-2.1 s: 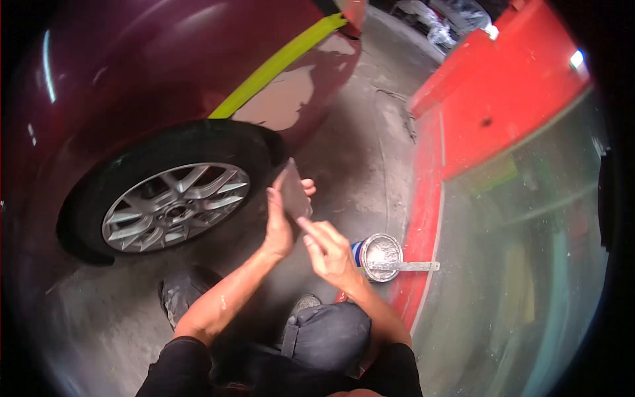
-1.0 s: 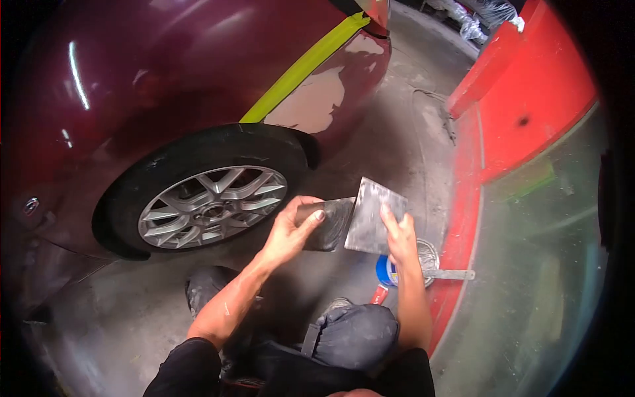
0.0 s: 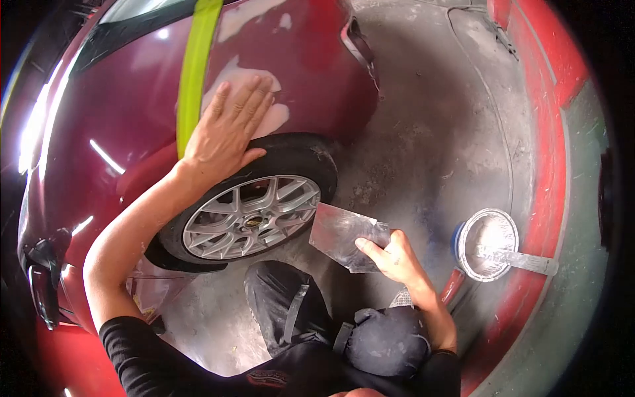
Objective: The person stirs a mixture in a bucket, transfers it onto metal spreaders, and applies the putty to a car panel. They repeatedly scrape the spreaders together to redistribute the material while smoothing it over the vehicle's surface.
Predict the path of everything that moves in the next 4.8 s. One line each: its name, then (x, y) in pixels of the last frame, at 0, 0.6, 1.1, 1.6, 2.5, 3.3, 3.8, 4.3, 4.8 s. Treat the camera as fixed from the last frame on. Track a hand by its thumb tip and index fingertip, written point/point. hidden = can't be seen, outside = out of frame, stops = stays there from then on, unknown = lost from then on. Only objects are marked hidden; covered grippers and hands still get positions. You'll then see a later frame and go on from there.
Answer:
metal putty spreader: (345, 235) (365, 239) (347, 243) (347, 247) (341, 250) (327, 254) (338, 246) (347, 248) (339, 249)
metal putty spreader: (357, 260) (378, 262) (361, 264) (360, 269) (361, 271) (341, 275) (353, 268) (361, 272) (355, 272)
left hand: (265, 153)/(270, 95) (320, 151)/(340, 110) (275, 155)/(264, 98) (279, 175)/(258, 120) (230, 228)/(191, 186) (237, 165)/(203, 106) (297, 151)/(299, 95) (284, 159)/(306, 111) unknown
right hand: (361, 243)/(363, 242) (380, 248)/(378, 245) (363, 251)/(362, 248) (361, 255)/(361, 250) (350, 259)/(377, 253) (328, 262)/(360, 255) (344, 255)/(369, 255) (357, 255)/(365, 254) (350, 254)/(357, 251)

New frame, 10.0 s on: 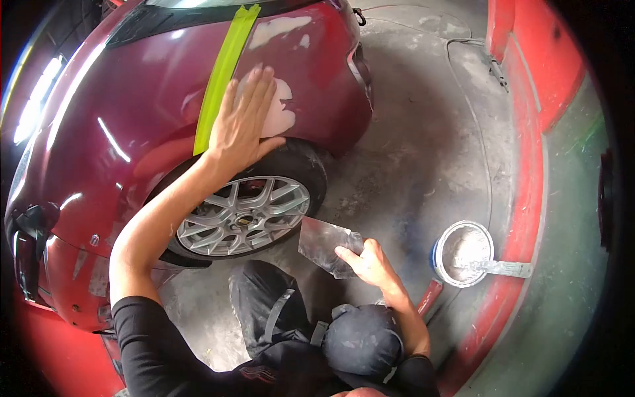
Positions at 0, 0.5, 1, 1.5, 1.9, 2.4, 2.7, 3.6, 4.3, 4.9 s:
metal putty spreader: (328, 246) (320, 251) (316, 254) (328, 243) (334, 240) (344, 257) (321, 248) (338, 234) (380, 232) (447, 233)
metal putty spreader: (342, 268) (335, 273) (333, 276) (347, 269) (357, 262) (365, 218) (337, 218) (359, 211) (399, 209) (444, 201)
long metal stirring stick: (496, 267) (496, 267) (496, 267) (496, 267) (496, 267) (496, 267) (496, 267) (481, 272) (482, 296) (511, 330)
left hand: (284, 137)/(273, 81) (291, 158)/(316, 114) (239, 170)/(259, 110) (261, 237)/(254, 196) (312, 237)/(324, 236) (322, 249)/(335, 253) (309, 235)/(321, 237) (329, 224)/(338, 226) (374, 221)/(382, 223) (443, 217)/(450, 226)
right hand: (339, 250)/(349, 254) (333, 256)/(339, 255) (328, 258)/(335, 257) (344, 249)/(359, 249) (373, 232)/(377, 234) (383, 237)/(367, 237) (426, 271)/(427, 263) (480, 271)/(479, 271) (489, 305)/(488, 297) (513, 385)/(519, 368)

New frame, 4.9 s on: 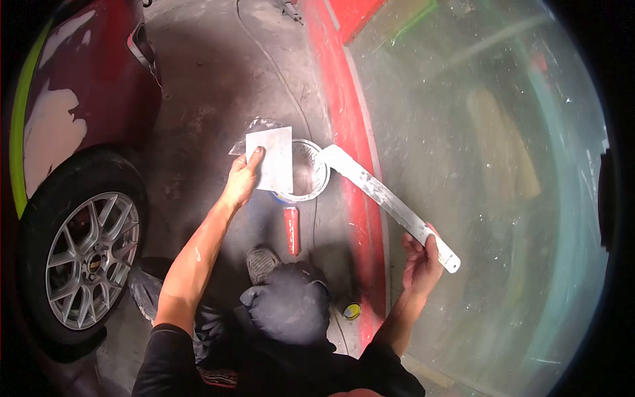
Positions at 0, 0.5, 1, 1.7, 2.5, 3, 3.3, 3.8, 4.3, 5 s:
metal putty spreader: (271, 160) (296, 161) (293, 166) (261, 165) (246, 162) (245, 179) (220, 172) (180, 224) (224, 185) (213, 178)
metal putty spreader: (254, 134) (292, 123) (289, 127) (240, 131) (153, 185) (155, 201) (154, 204) (157, 218) (204, 231) (196, 207)
long metal stirring stick: (390, 203) (374, 206) (376, 209) (372, 194) (344, 160) (344, 160) (344, 160) (344, 160) (344, 160) (326, 169)
left hand: (259, 148)/(271, 152) (285, 141)/(297, 149) (283, 145)/(295, 153) (247, 162)/(257, 172) (163, 204)/(143, 188) (146, 214)/(147, 211) (141, 211)/(144, 203) (155, 220)/(159, 211) (192, 225)/(200, 220) (189, 206)/(194, 202)
right hand: (433, 238)/(425, 224) (417, 242)/(410, 228) (416, 248)/(412, 230) (404, 220)/(401, 207) (263, 177)/(259, 174) (267, 171)/(261, 160) (239, 172)/(231, 159) (200, 236)/(166, 215) (247, 188)/(232, 193) (323, 164)/(322, 163)

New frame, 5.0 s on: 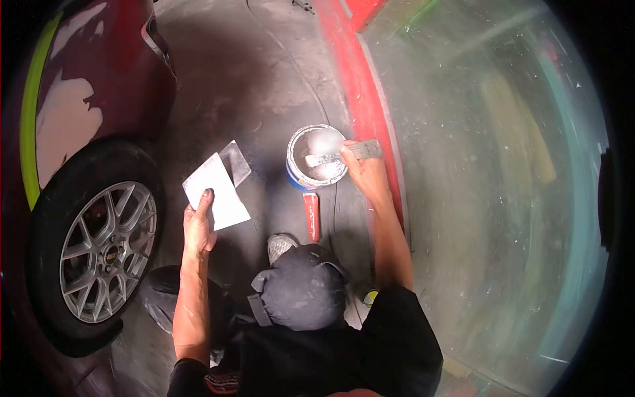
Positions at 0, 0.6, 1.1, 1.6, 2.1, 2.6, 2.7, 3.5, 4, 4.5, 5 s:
metal putty spreader: (233, 164) (252, 132) (307, 113) (300, 127) (298, 111) (215, 142) (205, 146) (165, 168) (177, 169) (187, 171) (189, 177)
metal putty spreader: (216, 194) (252, 164) (302, 149) (282, 148) (287, 142) (205, 179) (197, 185) (164, 209) (171, 211) (186, 218) (196, 224)
long metal stirring stick: (345, 154) (391, 175) (397, 182) (346, 211) (399, 192) (355, 168) stops
red hardener tube: (312, 216) (312, 216) (312, 216) (312, 216) (312, 216) (312, 216) (310, 216) (260, 207) (266, 211) (252, 217) (243, 215)
left hand: (209, 192)/(214, 189) (247, 160)/(252, 158) (297, 137)/(303, 142) (278, 131)/(285, 133) (279, 136)/(288, 136) (196, 173)/(207, 172) (187, 183)/(197, 181) (149, 206)/(161, 199) (158, 207)/(172, 203) (173, 209)/(190, 207) (185, 217)/(200, 215)
right hand: (344, 148)/(342, 146) (408, 172)/(401, 167) (440, 200)/(430, 190) (366, 251)/(359, 243) (439, 240)/(436, 220) (323, 201)/(338, 190) (311, 211)/(326, 202) (249, 189)/(246, 186) (259, 177)/(251, 185) (235, 212)/(237, 209) (225, 214)/(227, 213)

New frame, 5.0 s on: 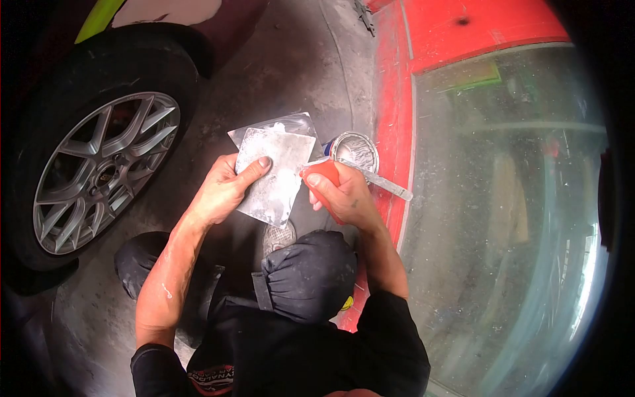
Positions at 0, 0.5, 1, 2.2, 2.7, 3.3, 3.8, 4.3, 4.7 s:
metal putty spreader: (290, 125) (291, 126) (281, 122) hidden (222, 179) (221, 187) (228, 183) (230, 180) hidden
metal putty spreader: (272, 175) (272, 177) (252, 164) (197, 230) (210, 185) (205, 206) (208, 201) (215, 188) (221, 182)
red hardener tube: (323, 184) (323, 176) hidden (344, 225) stops
left hand: (268, 161)/(275, 168) (269, 163)/(276, 169) (245, 149)/(255, 154) (189, 206)/(192, 210) (195, 200)/(197, 195) (196, 210)/(195, 206) (201, 215)/(201, 201) (194, 201)/(200, 195) (189, 203)/(195, 200)
right hand: (311, 176)/(305, 176) (314, 175)/(307, 175) (332, 217)/(337, 216) (180, 35)/(228, 12) (96, 46)/outside outside outside (126, 33)/outside outside/(247, 6)

